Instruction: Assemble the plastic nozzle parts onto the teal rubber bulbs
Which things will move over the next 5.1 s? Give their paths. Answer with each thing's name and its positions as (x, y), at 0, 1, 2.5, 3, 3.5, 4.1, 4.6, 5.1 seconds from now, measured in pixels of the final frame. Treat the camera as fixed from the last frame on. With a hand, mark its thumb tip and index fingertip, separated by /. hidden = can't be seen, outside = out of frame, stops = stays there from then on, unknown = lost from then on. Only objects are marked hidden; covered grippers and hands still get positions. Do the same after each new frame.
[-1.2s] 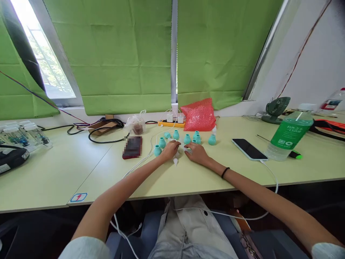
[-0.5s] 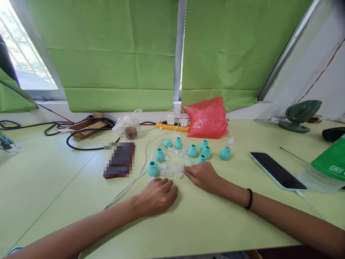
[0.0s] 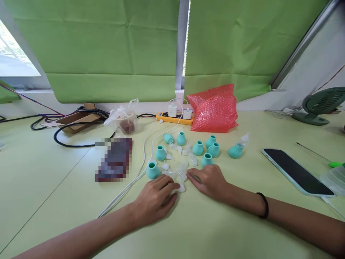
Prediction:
left hand: (176, 195)/(181, 191) (172, 186)/(180, 180) (177, 193)/(180, 183) (177, 192)/(180, 185) (177, 195)/(180, 184) (179, 198)/(182, 189) (177, 199)/(180, 189) (181, 199)/(177, 191)
right hand: (189, 174)/(189, 173) (188, 179)/(185, 178) (184, 190)/(180, 185) (186, 192)/(180, 190) (183, 192)/(180, 181) (183, 197)/(180, 187) (183, 196)/(180, 185) (183, 196)/(178, 185)

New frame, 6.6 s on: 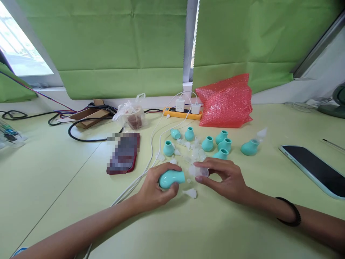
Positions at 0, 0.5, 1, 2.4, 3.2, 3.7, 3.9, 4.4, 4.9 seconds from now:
teal rubber bulb: (171, 179) (173, 185) (176, 193) (159, 170) (158, 178) (162, 183) stops
clear plastic connector tube: (198, 171) (193, 183) (197, 190) (171, 158) (173, 172) (177, 176) stops
white cone nozzle tip: hidden hidden hidden hidden (185, 179) (185, 175) (185, 175) (184, 172) (184, 175)
left hand: (179, 184)/(181, 173) (188, 193)/(184, 180) (189, 198)/(189, 185) (170, 163)/(170, 161) (172, 174)/(172, 171) (181, 181)/(179, 176) stops
right hand: (198, 178)/(194, 167) (196, 191)/(189, 180) (194, 198)/(187, 191) (194, 180)/(185, 176) (188, 181)/(190, 183) (191, 176)/(194, 181) (190, 177)/(192, 181) (188, 176)/(191, 178) (189, 180)/(189, 180)

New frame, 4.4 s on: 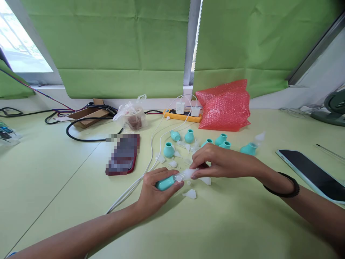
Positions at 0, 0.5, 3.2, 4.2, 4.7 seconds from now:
teal rubber bulb: (165, 184) (166, 185) hidden (240, 142) (240, 142)
clear plastic connector tube: (180, 177) (180, 179) hidden (245, 134) (245, 134)
clear plastic connector tube: hidden hidden hidden (184, 169) (174, 171)
white cone nozzle tip: (188, 173) (188, 176) hidden (249, 129) (249, 129)
left hand: (183, 182)/(181, 177) (184, 184)/(183, 178) (186, 196)/(193, 193) (183, 184)/(178, 176) (176, 175)/(175, 168)

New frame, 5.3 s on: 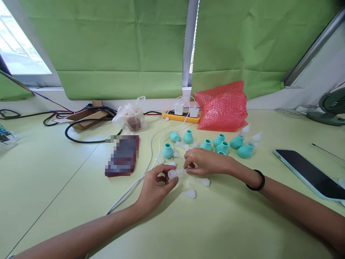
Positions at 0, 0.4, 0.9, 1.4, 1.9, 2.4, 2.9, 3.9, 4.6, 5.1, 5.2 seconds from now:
teal rubber bulb: (168, 151) (168, 151) (168, 151) (168, 151) (168, 151) (168, 151) (168, 151) (168, 151) (166, 150) (164, 181) (165, 183)
clear plastic connector tube: (176, 173) (177, 173) (176, 173) (171, 168) (171, 169) (172, 169) (173, 172) (172, 167) (181, 148) (182, 170) (182, 173)
left hand: (177, 178)/(177, 170) (178, 178)/(178, 170) (178, 178)/(178, 169) (175, 170)/(174, 162) (176, 171)/(175, 164) (176, 174)/(175, 166) (176, 176)/(177, 167) (175, 173)/(175, 164) (169, 151)/(169, 145) (178, 184)/(173, 177) (181, 185)/(175, 182)
right hand: (189, 171)/(188, 174) (185, 173)/(181, 173) (183, 173)/(176, 172) (176, 170)/(171, 163) (175, 171)/(172, 167) (177, 172)/(171, 166) (175, 169)/(175, 175) (173, 161)/(174, 173) (185, 150)/(182, 146) (191, 176)/(180, 166) (190, 179)/(180, 170)

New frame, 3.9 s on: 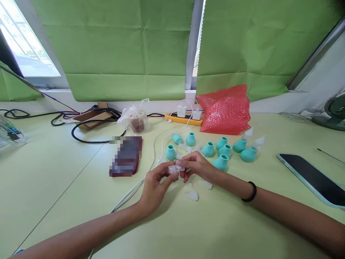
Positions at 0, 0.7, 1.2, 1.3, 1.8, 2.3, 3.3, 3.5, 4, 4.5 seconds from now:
teal rubber bulb: (171, 153) (170, 152) (168, 182) (169, 184) (170, 187) (170, 184) (166, 181) (167, 182) (166, 184) (165, 186)
clear plastic connector tube: (176, 168) (186, 150) (187, 171) (186, 174) (186, 177) (184, 177) (179, 171) (179, 173) (179, 175) (180, 176)
white cone nozzle tip: (208, 185) (208, 185) (208, 185) (208, 185) (208, 185) (208, 185) (208, 185) (208, 185) (199, 171) (189, 169)
left hand: (179, 174)/(179, 165) (173, 153)/(173, 146) (182, 185)/(178, 178) (185, 186)/(179, 183) (185, 188)/(181, 187) (184, 185)/(179, 190) (179, 178)/(177, 173) (179, 179)/(177, 179) (180, 183)/(178, 179) (179, 185)/(178, 182)
right hand: (177, 162)/(178, 174) (189, 151)/(186, 148) (195, 176)/(184, 167) (194, 180)/(184, 171) (194, 181)/(183, 177) (189, 182)/(182, 178) (186, 170)/(183, 168) (199, 175)/(203, 176) (201, 170)/(202, 174) (197, 168)/(196, 168)

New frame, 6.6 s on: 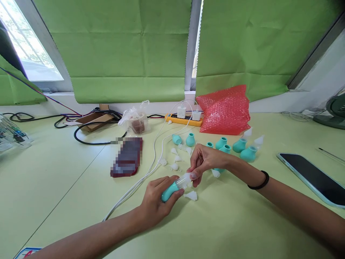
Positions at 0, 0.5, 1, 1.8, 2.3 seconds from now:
teal rubber bulb: (170, 191) (165, 187) (164, 184) (216, 128) (211, 139)
clear plastic connector tube: (183, 181) (178, 175) (175, 172) (223, 120) (215, 129)
white cone nozzle tip: (190, 177) (184, 170) (179, 163) (227, 115) (218, 124)
left hand: (181, 190)/(182, 181) (177, 183)/(178, 180) (175, 181)/(175, 174) (173, 181)/(179, 178) (175, 184)/(182, 184)
right hand: (193, 178)/(189, 176) (185, 171)/(188, 172) (179, 170)/(177, 167) (224, 114)/(227, 121) (215, 121)/(219, 124)

